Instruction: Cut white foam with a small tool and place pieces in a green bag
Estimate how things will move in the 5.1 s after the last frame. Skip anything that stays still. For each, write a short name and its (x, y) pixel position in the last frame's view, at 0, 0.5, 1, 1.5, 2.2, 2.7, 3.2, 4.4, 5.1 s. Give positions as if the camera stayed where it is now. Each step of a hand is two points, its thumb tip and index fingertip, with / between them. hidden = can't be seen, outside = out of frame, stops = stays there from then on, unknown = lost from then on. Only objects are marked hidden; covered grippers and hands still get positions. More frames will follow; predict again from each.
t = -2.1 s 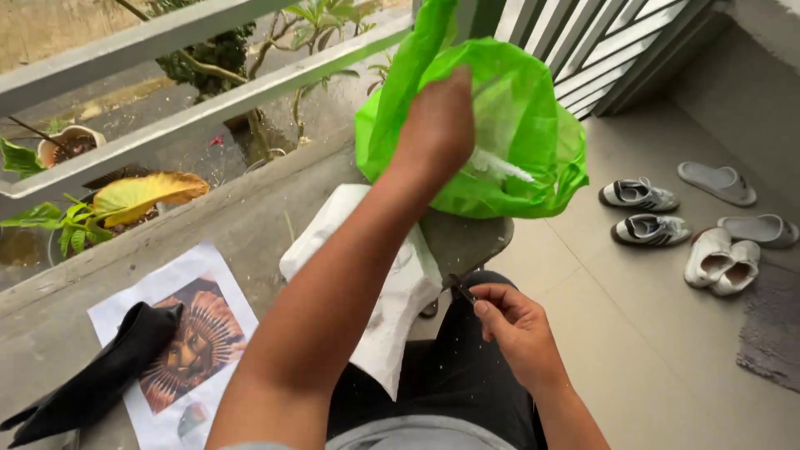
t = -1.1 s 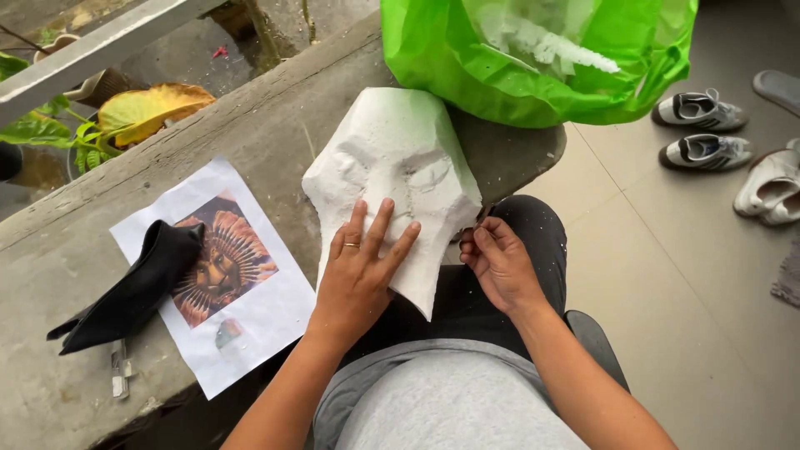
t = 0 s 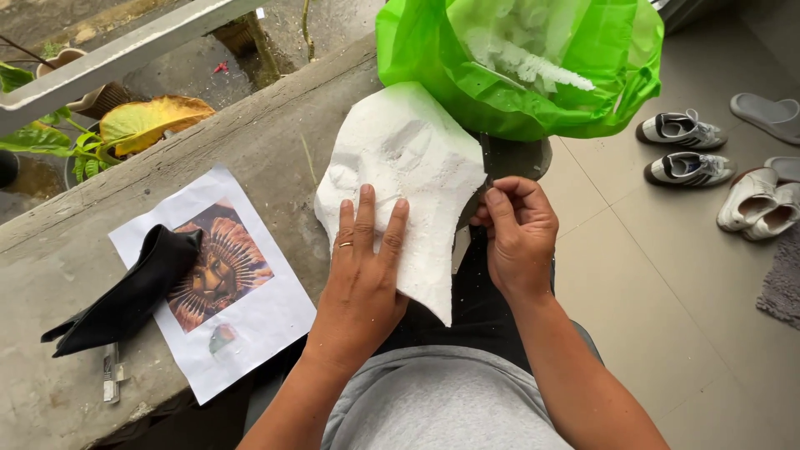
white carved foam mask: (402, 194) (402, 193) (396, 194) (393, 187) (391, 185) (388, 177) (391, 178) (388, 167) (366, 156)
small cutter blade: (482, 194) (478, 155) (467, 171) (468, 165) (457, 179) (447, 183) (433, 188) (419, 213) (410, 228)
left hand: (393, 275)/(403, 201) (394, 274)/(405, 202) (394, 272)/(403, 199) (394, 268)/(398, 192) (392, 262)/(394, 187) (392, 256)/(375, 185) (391, 256)/(365, 186) (376, 245)/(359, 177) (361, 225)/(337, 168)
right hand: (491, 190)/(494, 185) (491, 187)/(494, 181) (481, 195)/(484, 190) (475, 190)/(480, 185) (470, 204)/(474, 199) (463, 207)/(466, 200) (455, 209)/(457, 204) (447, 234)/(447, 228) (430, 236)/(431, 236)

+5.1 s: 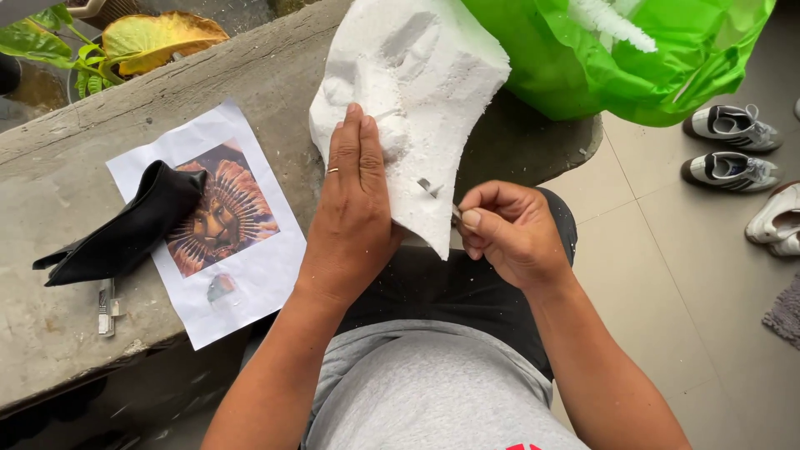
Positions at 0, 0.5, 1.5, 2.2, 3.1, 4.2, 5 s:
white carved foam mask: (405, 110) (392, 94) (328, 52) (299, 68) (307, 55) (270, 4) (282, 15)
small cutter blade: (440, 199) (431, 193) (405, 166) (457, 138) (463, 144) stops
left hand: (388, 190)/(370, 121) (358, 174)/(361, 110) (322, 148)/(302, 70) (323, 154)/(317, 104) (333, 157)/(329, 115) (286, 175)/(275, 158) (292, 170)/(282, 156)
right hand: (464, 213)/(464, 212) (456, 209)/(456, 210) (428, 172)/(422, 168) (478, 149)/(474, 139) outside (369, 149)/(369, 105) (416, 138)/(413, 124)

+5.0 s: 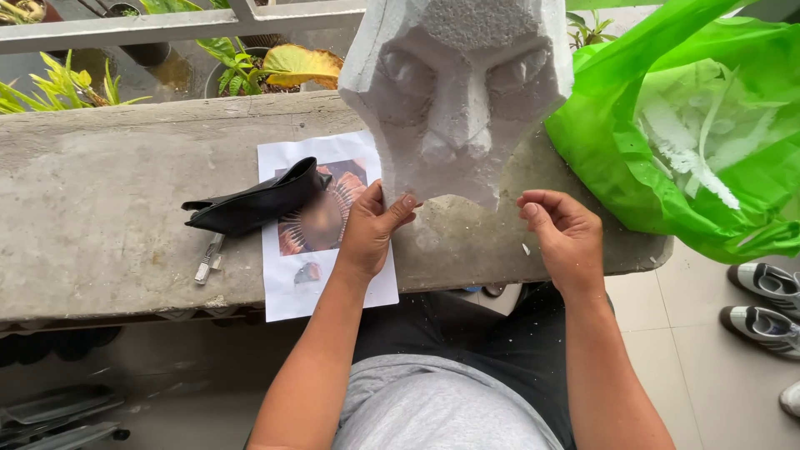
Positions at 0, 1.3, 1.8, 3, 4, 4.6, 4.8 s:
white carved foam mask: (458, 87) (493, 131) (489, 136) (474, 126) (473, 202) (475, 191) (475, 187)
small cutter blade: (552, 221) (552, 221) (552, 221) (543, 223) (555, 257) (516, 257) (531, 243)
left hand: (415, 197)/(408, 185) (453, 229)/(451, 220) (454, 229)/(447, 218) (448, 227)/(442, 216) (409, 272)/(424, 265) (461, 249)/(449, 238) (465, 239)/(456, 234)
right hand: (524, 204)/(525, 193) (546, 241)/(544, 236) (534, 265)/(529, 257) (552, 234)/(559, 232) (560, 263)/(553, 260) (528, 266)/(527, 259) (541, 259)/(540, 249)

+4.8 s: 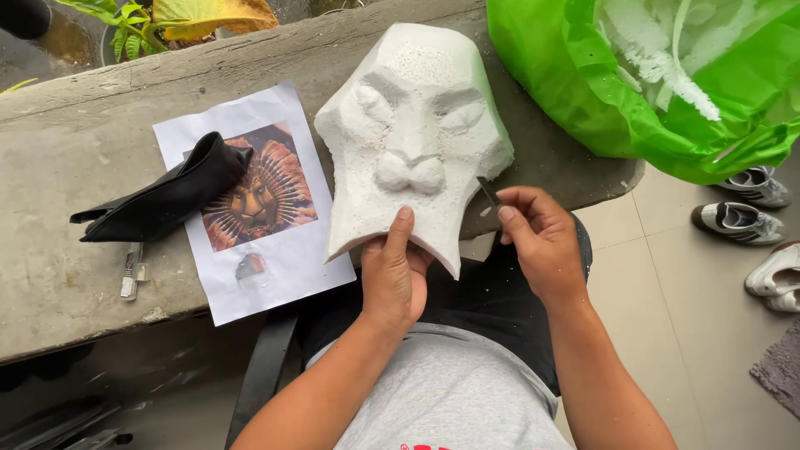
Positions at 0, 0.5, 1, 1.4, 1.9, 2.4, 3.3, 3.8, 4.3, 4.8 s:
white carved foam mask: (414, 140) (418, 141) (420, 138) (421, 137) (416, 134) (421, 131) (427, 119) (416, 109) (374, 101) (385, 89)
small cutter blade: (489, 193) (480, 189) (476, 177) (474, 179) (473, 191) (468, 183) (470, 191) (467, 201) (508, 163) (535, 171)
left hand: (410, 206)/(402, 199) (413, 208)/(406, 204) (414, 209)/(407, 207) (415, 210)/(408, 207) (408, 205)/(405, 203) (415, 209)/(409, 207) (418, 201)/(413, 196) (410, 187)/(404, 181) (398, 177)/(398, 179) (427, 186)/(419, 173)
right hand: (501, 209)/(499, 198) (494, 201)/(493, 193) (493, 196)/(491, 186) (490, 196)/(489, 188) (486, 204)/(487, 198) (484, 203)/(483, 195) (486, 208)/(485, 202) (482, 215)/(481, 207) (523, 174)/(522, 166) (444, 173)/(464, 151)

